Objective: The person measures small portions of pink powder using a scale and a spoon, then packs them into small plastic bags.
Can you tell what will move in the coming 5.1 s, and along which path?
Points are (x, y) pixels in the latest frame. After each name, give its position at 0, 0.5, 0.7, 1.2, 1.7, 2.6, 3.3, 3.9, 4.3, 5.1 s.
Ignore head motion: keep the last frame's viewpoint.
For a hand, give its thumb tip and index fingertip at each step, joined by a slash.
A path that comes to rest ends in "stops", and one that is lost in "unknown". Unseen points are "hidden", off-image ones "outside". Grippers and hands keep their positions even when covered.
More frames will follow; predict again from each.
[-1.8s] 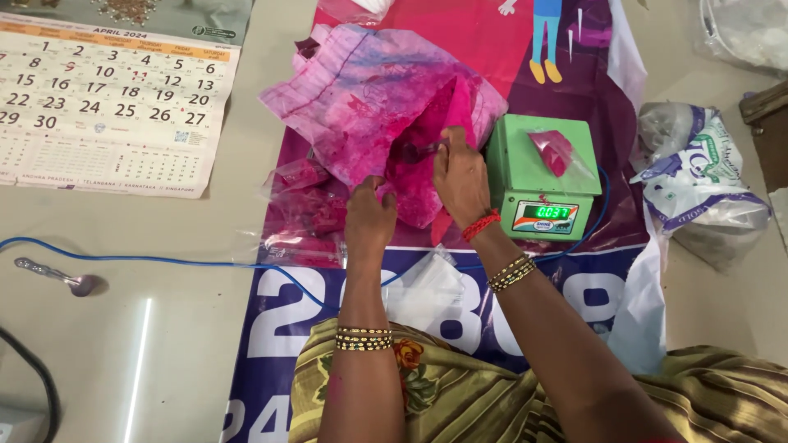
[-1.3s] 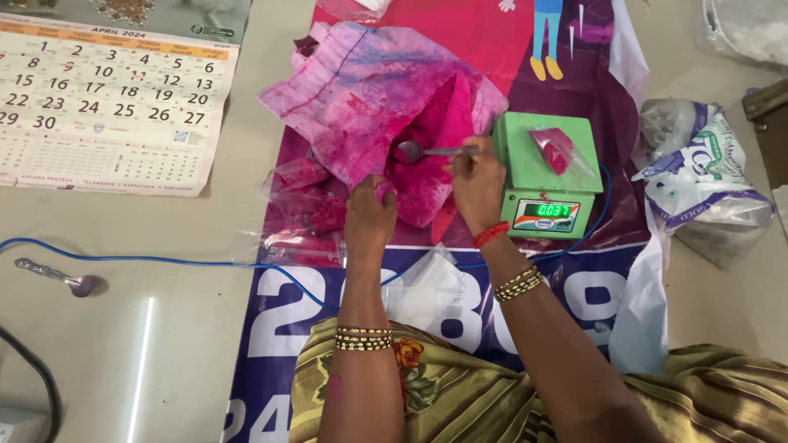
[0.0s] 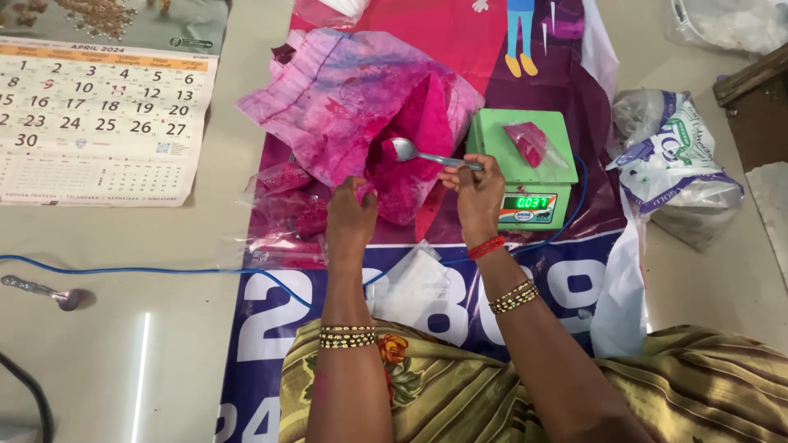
metal spoon: (432, 158) (440, 164) (440, 166) (465, 185) (616, 240) (600, 213) (656, 251) (678, 259) stops
left hand: (372, 192)/(361, 182) (371, 192)/(360, 183) (371, 193)/(361, 182) (371, 192)/(363, 183) (507, 196)/(518, 213) (514, 190)/(534, 203) (500, 204)/(496, 208) (451, 259)/(432, 226) (439, 247)/(424, 228) (444, 255)/(428, 238)
right hand: (463, 167)/(465, 158) (467, 168)/(469, 163) (467, 171)/(469, 164) (510, 201)/(507, 196) (672, 269)/(669, 259) (616, 231)/(618, 219) (698, 283)/(698, 275) (721, 296)/(720, 292) (719, 293)/(717, 287) (719, 293)/(715, 287)

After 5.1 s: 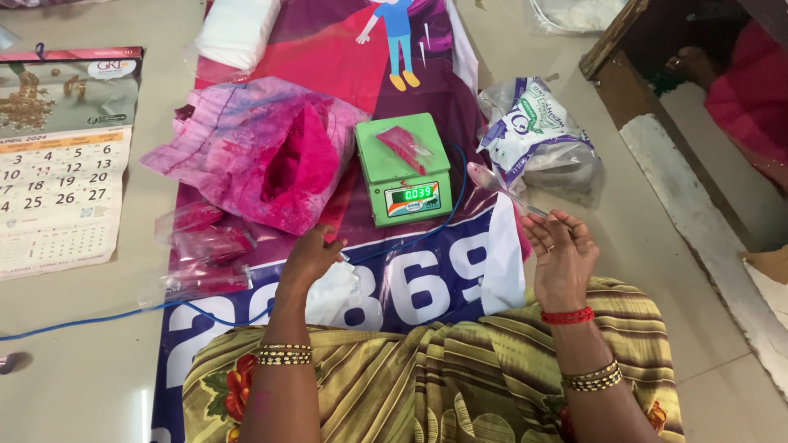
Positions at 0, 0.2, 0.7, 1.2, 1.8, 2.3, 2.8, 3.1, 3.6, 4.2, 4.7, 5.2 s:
metal spoon: (512, 197) (510, 196) (513, 194) (471, 192) (294, 163) (288, 166) stops
small clear bag of pink powder: (403, 146) (403, 146) (403, 146) (403, 146) (403, 146) (403, 146) (403, 146) (403, 146) (403, 146) (408, 142) (407, 139) (393, 176)
left hand: (344, 242)/(334, 232) (345, 243)/(332, 229) (343, 248)/(331, 231) (321, 237)/(316, 224) (327, 236)/(316, 220) (329, 237)/(319, 221) (325, 237)/(315, 221) (326, 237)/(314, 223) (332, 242)/(323, 224) (338, 245)/(326, 229) (340, 243)/(326, 227) (347, 229)/(341, 209)
right hand: (554, 218)/(554, 214) (554, 218)/(553, 214) (557, 218)/(556, 214) (517, 211)/(517, 206) (308, 161)/(309, 153) (295, 161)/(298, 153) (344, 175)/(338, 161) (458, 164)/(459, 150) (435, 167)/(440, 143) (433, 157)/(437, 143) (429, 133)/(429, 126) (405, 147)/(406, 152)

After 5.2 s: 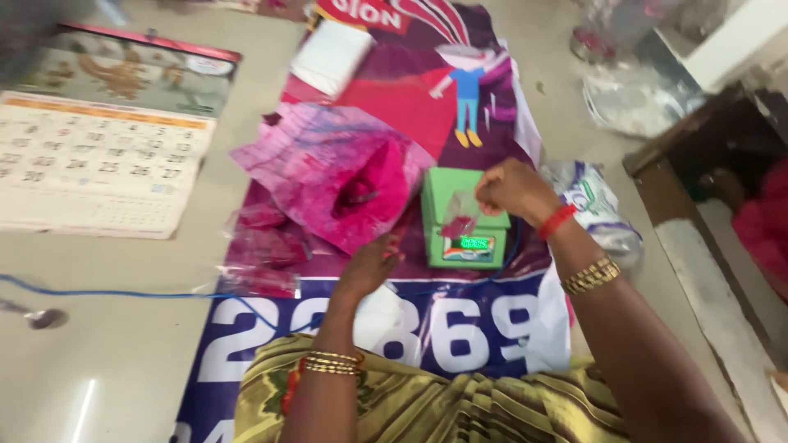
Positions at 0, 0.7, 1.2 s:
small clear bag of pink powder: (461, 215) (450, 300) (463, 297)
left hand: (401, 256)/(397, 235) (461, 279)/(463, 262) (451, 282)/(458, 271)
right hand: (480, 192)/(479, 196) (459, 288)/(462, 295) (474, 285)/(475, 286)

